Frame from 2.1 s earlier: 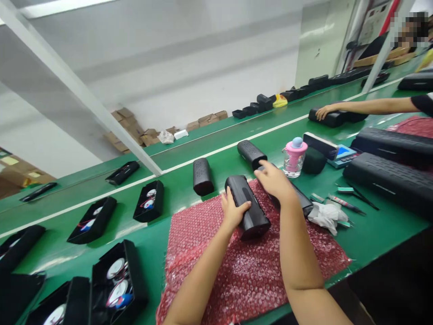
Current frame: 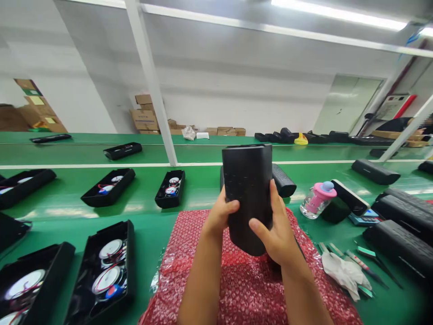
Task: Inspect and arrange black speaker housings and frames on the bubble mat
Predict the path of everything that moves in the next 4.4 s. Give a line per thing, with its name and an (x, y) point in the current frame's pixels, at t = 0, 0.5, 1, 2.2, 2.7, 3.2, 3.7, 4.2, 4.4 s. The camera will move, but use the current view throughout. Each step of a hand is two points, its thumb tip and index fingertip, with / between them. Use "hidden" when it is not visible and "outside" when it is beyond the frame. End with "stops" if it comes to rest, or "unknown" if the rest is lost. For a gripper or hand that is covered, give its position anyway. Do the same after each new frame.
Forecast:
black speaker housing: (248, 197) (254, 202) (251, 201) (259, 193) (258, 192) (262, 190) (264, 190) stops
left hand: (239, 200)/(241, 178) (229, 195)/(247, 198) (227, 189)/(243, 195) (252, 193)/(240, 173) (252, 191)/(241, 170) (254, 191)/(244, 171) (256, 190)/(246, 171) (258, 193)/(248, 172) (257, 195)/(248, 172)

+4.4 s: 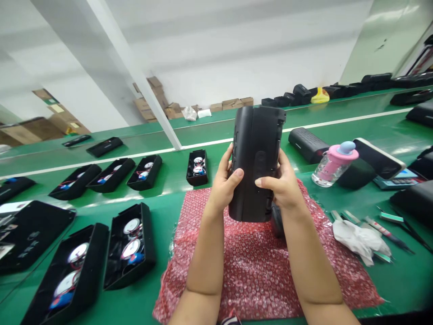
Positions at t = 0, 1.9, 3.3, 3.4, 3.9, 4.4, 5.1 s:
black speaker housing: (256, 163) (256, 164) (281, 123) (253, 124) (230, 156) (246, 150) (246, 150)
black speaker housing: (278, 223) (278, 223) (278, 223) (278, 223) (273, 211) (269, 202) (238, 202)
left hand: (242, 169)/(235, 145) (249, 173)/(234, 146) (134, 180)/(141, 171) (136, 177)/(143, 170) (126, 179)/(138, 176) (268, 180)/(261, 175) (235, 187)/(246, 165)
right hand: (254, 180)/(266, 147) (273, 159)/(265, 142) (275, 151)/(292, 125) (266, 137)/(274, 120) (231, 148)/(233, 152) (276, 161)/(277, 163) (252, 191)/(253, 166)

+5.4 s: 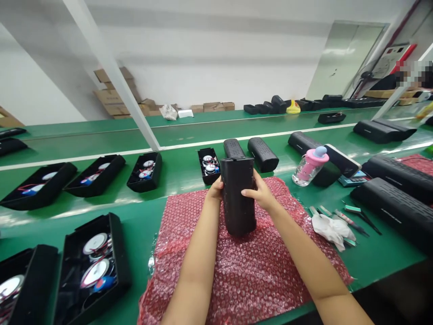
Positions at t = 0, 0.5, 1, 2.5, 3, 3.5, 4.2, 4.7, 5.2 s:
right hand: (240, 193)/(244, 165) (238, 202)/(246, 165) (238, 202)/(244, 166) (238, 201)/(245, 165) (239, 201)/(246, 165) (239, 201)/(245, 166) (239, 199)/(245, 165) (239, 192)/(244, 165) (238, 189)/(243, 168)

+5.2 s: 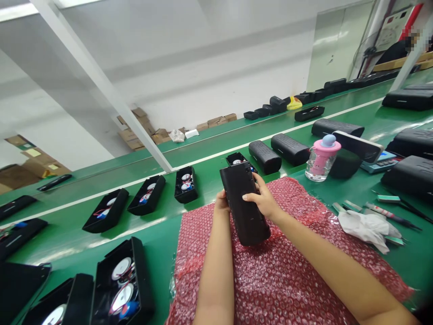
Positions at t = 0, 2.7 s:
black speaker housing: (245, 204) (208, 179)
open speaker frame with drivers: (185, 183) (198, 179)
left hand: (228, 188)/(238, 185) (200, 204)/(194, 192)
right hand: (244, 195)/(248, 173) (200, 198)/(199, 191)

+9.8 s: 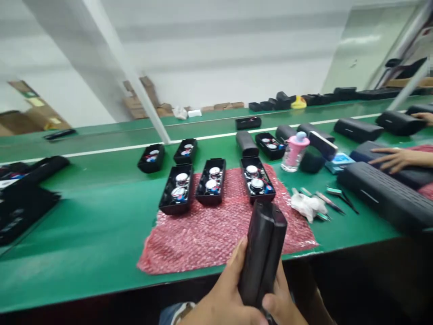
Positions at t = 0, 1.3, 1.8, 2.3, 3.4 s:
black speaker cover shell: (256, 253) hidden hidden (210, 160) (212, 174)
black speaker cover shell: (273, 257) (247, 246) (251, 251) hidden (256, 173)
right hand: (268, 291)/(258, 242) (268, 234)/(230, 238) (274, 236)/(233, 239) unknown

